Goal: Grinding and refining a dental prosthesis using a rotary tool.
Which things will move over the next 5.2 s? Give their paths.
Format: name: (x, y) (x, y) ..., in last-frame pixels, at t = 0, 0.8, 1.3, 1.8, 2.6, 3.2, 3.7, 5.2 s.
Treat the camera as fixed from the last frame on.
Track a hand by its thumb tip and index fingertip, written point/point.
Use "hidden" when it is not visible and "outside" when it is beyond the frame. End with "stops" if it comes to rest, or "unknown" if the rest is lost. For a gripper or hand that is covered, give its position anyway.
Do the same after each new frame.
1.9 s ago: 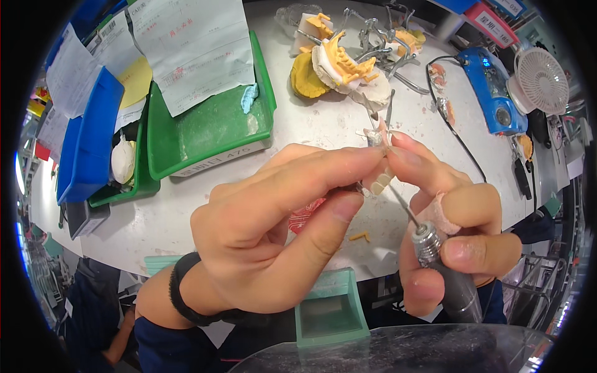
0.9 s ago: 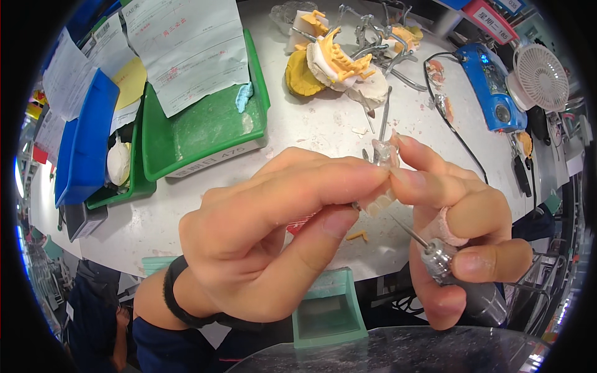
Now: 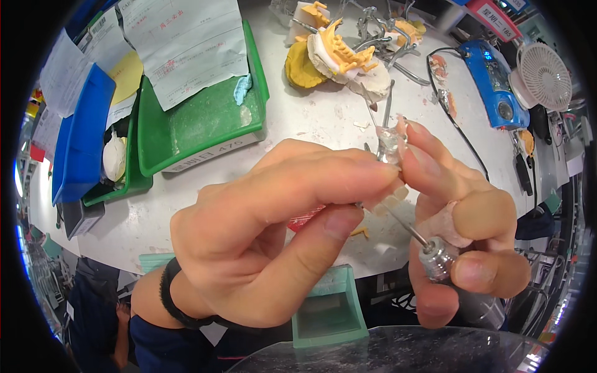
partial denture with metal frame: (390, 175) (392, 180) (393, 179) (391, 181) (382, 173) (388, 181) (396, 186) (361, 186)
dark rotary grinding handpiece: (462, 284) (471, 285) (472, 285) (474, 283) (464, 283) (461, 283) stops
left hand: (340, 229)/(375, 178) (338, 228)/(373, 184) (340, 225)/(373, 186) (345, 224)/(366, 179) (357, 225)/(375, 134) (357, 241)/(375, 143) (372, 258)/(372, 130) (356, 226)/(320, 170)
right hand: (426, 328)/(473, 283) (439, 320)/(481, 278) (443, 313)/(478, 271) (444, 307)/(483, 266) (433, 317)/(482, 276) (438, 315)/(470, 271) (415, 323)/(467, 294) (429, 322)/(469, 288)

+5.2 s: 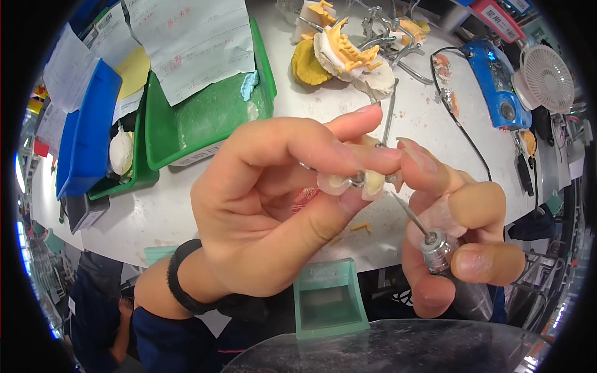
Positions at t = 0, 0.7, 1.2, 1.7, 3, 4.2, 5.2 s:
partial denture with metal frame: (366, 180) (365, 191) (362, 188) (361, 192) (390, 160) (388, 174) (389, 175)
dark rotary grinding handpiece: (457, 278) (455, 280) (436, 280) (437, 279) (473, 270) (482, 259) (483, 257)
left hand: (360, 217)/(328, 164) (352, 212)/(315, 171) (359, 217)/(320, 174) (352, 216)/(317, 179) (341, 203)/(377, 138) (344, 197)/(374, 152) (347, 201)/(375, 157)
right hand: (428, 313)/(466, 279) (420, 306)/(465, 278) (395, 305)/(436, 293) (399, 310)/(439, 287) (452, 309)/(492, 261) (463, 290)/(489, 233) (465, 287)/(493, 224)

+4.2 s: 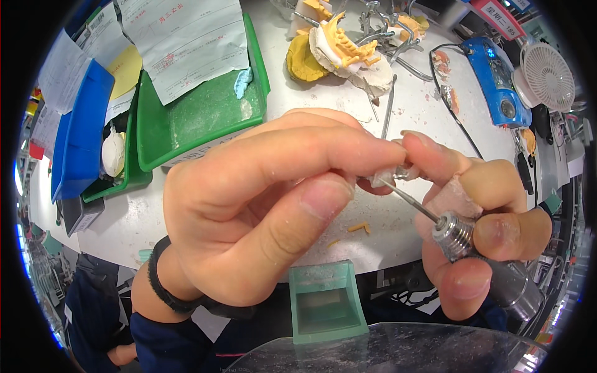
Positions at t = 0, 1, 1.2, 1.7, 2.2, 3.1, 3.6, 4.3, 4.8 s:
partial denture with metal frame: (388, 174) (389, 176) (386, 178) (398, 161) (392, 158) (396, 163) (396, 162) (401, 178) (383, 177)
dark rotary grinding handpiece: (487, 265) (488, 263) (490, 263) (462, 271) (450, 270) (448, 278) (467, 274) (470, 281) (466, 280)
left hand: (339, 202)/(372, 151) (343, 205)/(374, 156) (339, 207)/(375, 158) (350, 206)/(371, 152) (353, 217)/(377, 138) (344, 236)/(381, 167) (347, 224)/(377, 162) (362, 219)/(384, 169) (350, 222)/(374, 170)
right hand: (466, 297)/(496, 238) (469, 293)/(500, 229) (473, 290)/(502, 229) (439, 279)/(480, 250) (426, 303)/(462, 263) (415, 315)/(462, 277) (442, 312)/(498, 276) (434, 316)/(471, 272) (430, 319)/(475, 285)

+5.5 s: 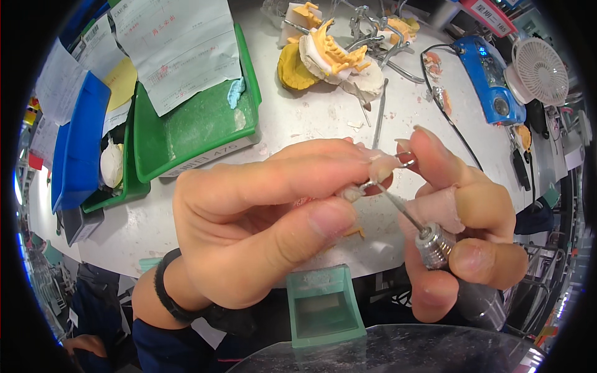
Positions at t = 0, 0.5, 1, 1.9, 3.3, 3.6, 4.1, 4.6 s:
partial denture with metal frame: (372, 179) (377, 186) (374, 182) (369, 182) (346, 180) (372, 161) (370, 193) (371, 189)
dark rotary grinding handpiece: (459, 276) (467, 276) (477, 275) (469, 272) (461, 203) (488, 249) (408, 283) (417, 269)
left hand: (334, 253)/(364, 169) (340, 253)/(371, 180) (336, 238)/(351, 137) (309, 197)/(356, 160) (353, 215)/(353, 110) (329, 190)/(358, 142) (336, 218)/(302, 189) (341, 222)/(305, 194)
right hand: (432, 309)/(459, 256) (451, 311)/(488, 258) (461, 319)/(503, 268) (426, 299)/(458, 243) (382, 200)/(424, 164) (473, 293)/(486, 221) (367, 286)/(392, 295) (373, 289)/(402, 289)

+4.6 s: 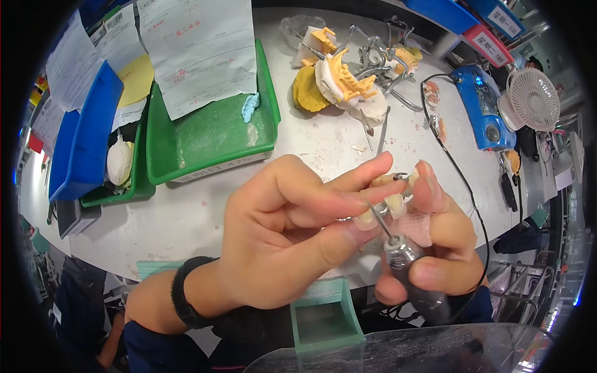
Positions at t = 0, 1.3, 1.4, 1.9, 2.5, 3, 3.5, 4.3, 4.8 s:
partial denture with metal frame: (382, 206) (387, 215) (388, 220) (360, 196) (362, 173) (379, 179) (373, 185) stops
dark rotary grinding handpiece: (416, 274) (424, 282) (421, 293) (436, 279) (451, 268) (443, 274) (432, 274) (427, 275) (434, 279)
left hand: (358, 232)/(332, 207) (354, 243)/(328, 215) (352, 241)/(323, 214) (325, 192)/(321, 124) (344, 211)/(357, 152) (336, 213)/(366, 214) (334, 211)/(358, 216) (330, 204)/(350, 213) (334, 212)/(351, 224)
right hand: (376, 294)/(407, 289) (383, 305)/(416, 298) (384, 309)/(417, 300) (400, 309)/(458, 268) (429, 290)/(471, 247) (417, 300)/(454, 256) (410, 312)/(440, 259) (398, 303)/(429, 262) (403, 306)/(436, 261)

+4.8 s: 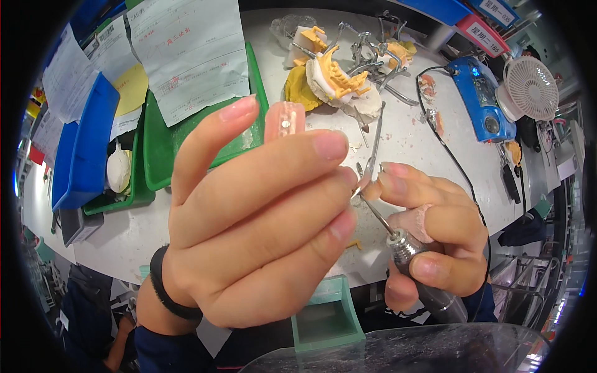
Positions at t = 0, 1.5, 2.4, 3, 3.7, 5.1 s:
partial denture with metal frame: (358, 185) (350, 175) (347, 174) (354, 188) (356, 192) (365, 195)
dark rotary grinding handpiece: (425, 275) (425, 267) (413, 265) (423, 270) (422, 267) (439, 273)
left hand: (320, 211)/(334, 221) (325, 212)/(315, 186) (328, 213)/(316, 191) (343, 231)/(316, 199) (317, 215)/(334, 210) (306, 218)/(320, 223)
right hand: (395, 303)/(425, 257) (385, 295)/(432, 263) (386, 291)/(410, 251) (382, 291)/(414, 253) (378, 284)/(416, 255) (416, 308)/(439, 257)

